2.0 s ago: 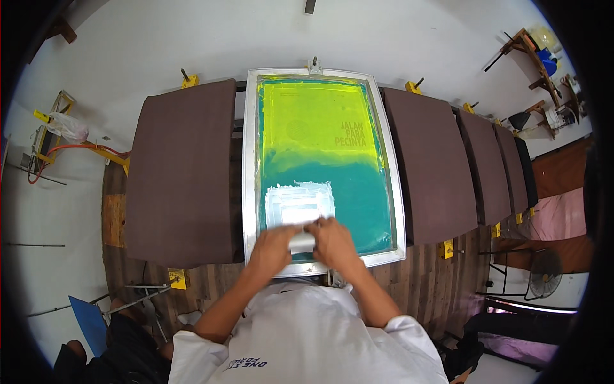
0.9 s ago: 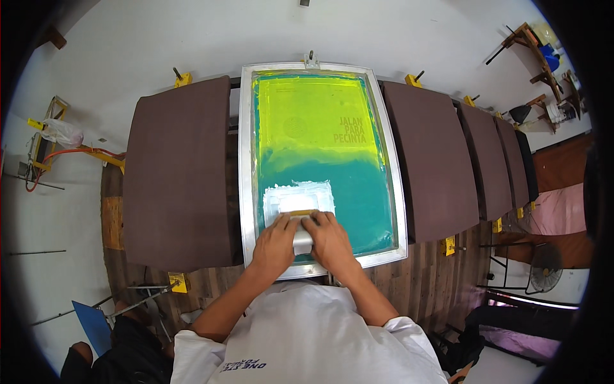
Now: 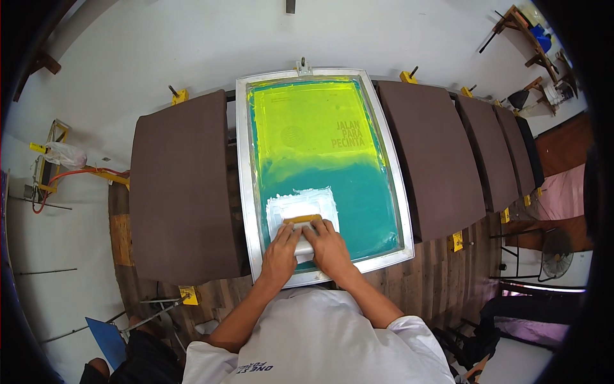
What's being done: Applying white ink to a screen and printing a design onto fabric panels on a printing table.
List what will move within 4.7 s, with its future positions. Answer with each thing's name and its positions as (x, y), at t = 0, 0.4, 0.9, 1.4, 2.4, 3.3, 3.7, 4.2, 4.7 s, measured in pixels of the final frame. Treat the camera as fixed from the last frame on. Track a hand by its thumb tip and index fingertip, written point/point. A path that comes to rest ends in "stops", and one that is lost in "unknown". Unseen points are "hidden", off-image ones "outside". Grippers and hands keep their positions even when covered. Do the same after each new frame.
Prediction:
squeegee with silver handle and yellow blade: (303, 237) (306, 240) (307, 246) (308, 249) (309, 257) (309, 263) (311, 267) (312, 271) (301, 218)
left hand: (289, 251)/(297, 228) (294, 258)/(301, 232) (292, 262)/(303, 238) (293, 266)/(303, 241) (291, 272)/(304, 249) (294, 276)/(305, 255) (294, 283)/(306, 260) (293, 289)/(306, 265) (284, 228)/(295, 208)
right hand: (316, 241)/(307, 226) (319, 246)/(308, 231) (320, 252)/(309, 237) (325, 259)/(310, 239) (325, 267)/(312, 246) (326, 273)/(313, 254) (327, 279)/(313, 259) (326, 284)/(314, 264) (316, 222)/(304, 208)

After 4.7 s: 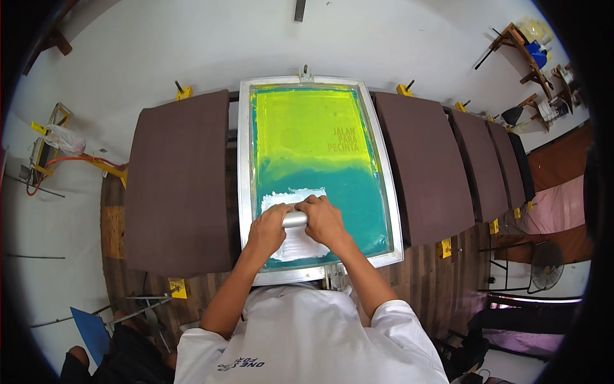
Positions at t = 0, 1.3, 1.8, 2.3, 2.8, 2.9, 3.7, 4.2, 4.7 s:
squeegee with silver handle and yellow blade: (295, 218) (301, 260) (298, 216) (302, 268) (300, 247) (303, 263) (301, 242) (294, 230) (301, 232)
left hand: (278, 226)/(289, 208) (283, 270)/(296, 253) (281, 223)/(293, 209) (287, 271)/(297, 258) (282, 257)/(293, 240) (285, 276)/(297, 257) (286, 249)/(296, 236) (277, 239)/(290, 223) (277, 247)/(297, 227)
right hand: (309, 223)/(298, 209) (315, 271)/(306, 254) (311, 221)/(304, 209) (315, 273)/(305, 258) (314, 259)/(303, 241) (317, 275)/(306, 257) (315, 250)/(306, 232) (309, 233)/(299, 222) (306, 242)/(304, 225)

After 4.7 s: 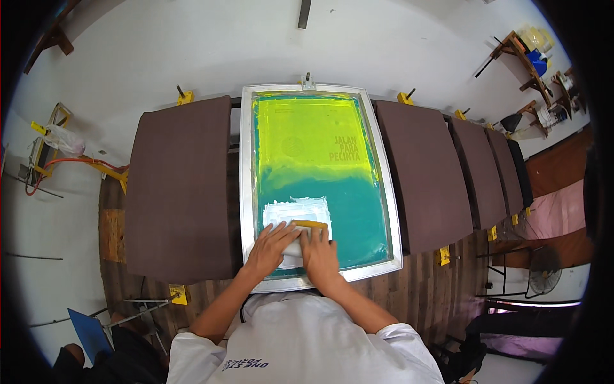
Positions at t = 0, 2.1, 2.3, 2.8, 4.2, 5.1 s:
squeegee with silver handle and yellow blade: (302, 239) (300, 264) (298, 247) (294, 250) (307, 210) (309, 246)
left hand: (279, 253)/(299, 234) (289, 278)/(289, 259) (288, 258)/(297, 237) (272, 265)/(290, 240) (290, 216)/(302, 205) (290, 249)/(311, 234)
right hand: (308, 249)/(306, 232) (314, 258)/(299, 255) (317, 246)/(305, 241) (300, 259)/(297, 242) (322, 218)/(310, 205) (327, 256)/(315, 236)

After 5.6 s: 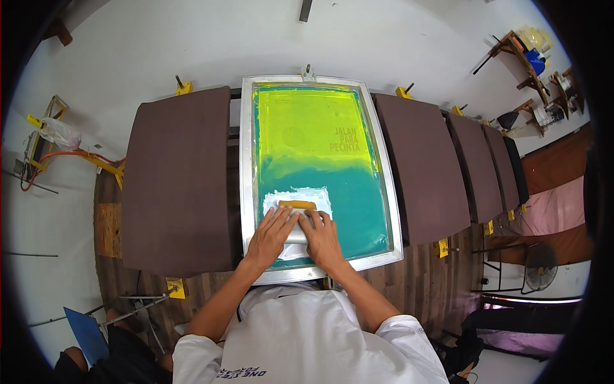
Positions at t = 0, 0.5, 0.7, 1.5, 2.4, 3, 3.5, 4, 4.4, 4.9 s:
squeegee with silver handle and yellow blade: (296, 223) (306, 233) (308, 232) (293, 225) (299, 226) (298, 240) (298, 232) (303, 226) (304, 265) (294, 206)
left hand: (281, 232)/(296, 213) (288, 241)/(306, 223) (293, 241)/(304, 223) (277, 233)/(291, 213) (279, 240)/(297, 217) (278, 257)/(293, 228) (281, 237)/(296, 220) (291, 237)/(298, 217) (287, 275)/(299, 252) (277, 210)/(290, 197)
right hand: (314, 237)/(301, 214) (318, 254)/(310, 227) (318, 248)/(310, 225) (312, 241)/(296, 216) (310, 235)/(302, 216) (314, 248)/(297, 228) (315, 242)/(300, 222) (317, 230)/(302, 217) (319, 277)/(304, 257) (307, 212)/(297, 198)

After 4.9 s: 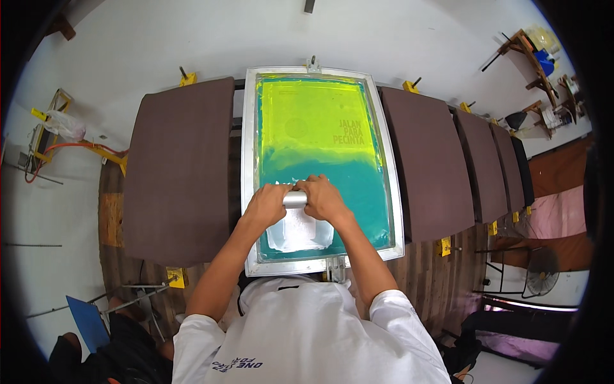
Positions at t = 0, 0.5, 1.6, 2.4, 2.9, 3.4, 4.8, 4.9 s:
squeegee with silver handle and yellow blade: (295, 199) (296, 243) (298, 211) (290, 212) (306, 236) (304, 241) (300, 207) (299, 215)
left hand: (278, 202)/(291, 190) (279, 251)/(291, 234) (280, 213)/(297, 198) (274, 217)/(290, 200) (289, 240)/(305, 220) (282, 260)/(298, 232) (283, 212)/(296, 199) (281, 222)/(296, 204)
right hand: (308, 206)/(298, 191) (312, 250)/(295, 234) (311, 216)/(304, 202) (305, 222)/(293, 203) (325, 244)/(311, 224) (312, 251)/(303, 233) (316, 215)/(304, 199) (316, 223)/(303, 206)

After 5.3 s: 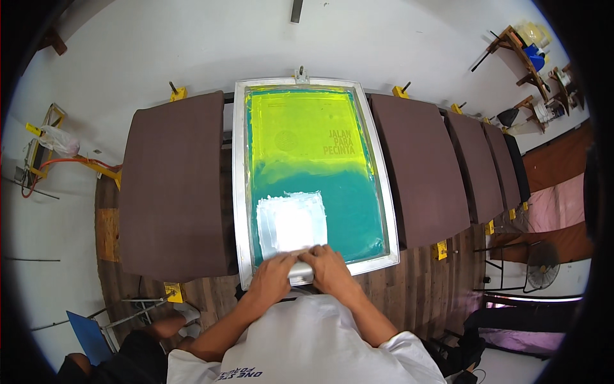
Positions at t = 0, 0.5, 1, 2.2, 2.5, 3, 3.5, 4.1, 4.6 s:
squeegee with silver handle and yellow blade: (300, 272) (298, 256) (295, 234) (295, 242) (293, 243) (294, 253) (295, 259) (297, 271) (297, 259)
left hand: (283, 274)/(293, 259) (280, 269)/(291, 250) (277, 248)/(286, 226) (280, 258)/(289, 233) (277, 260)/(288, 236) (277, 267)/(289, 245) (276, 275)/(289, 253) (278, 287)/(292, 264) (275, 268)/(290, 247)
right hand: (316, 271)/(301, 256) (312, 267)/(300, 250) (309, 246)/(294, 225) (305, 249)/(295, 235) (304, 255)/(293, 239) (306, 267)/(292, 248) (304, 268)/(296, 252) (311, 281)/(299, 264) (310, 263)/(296, 247)

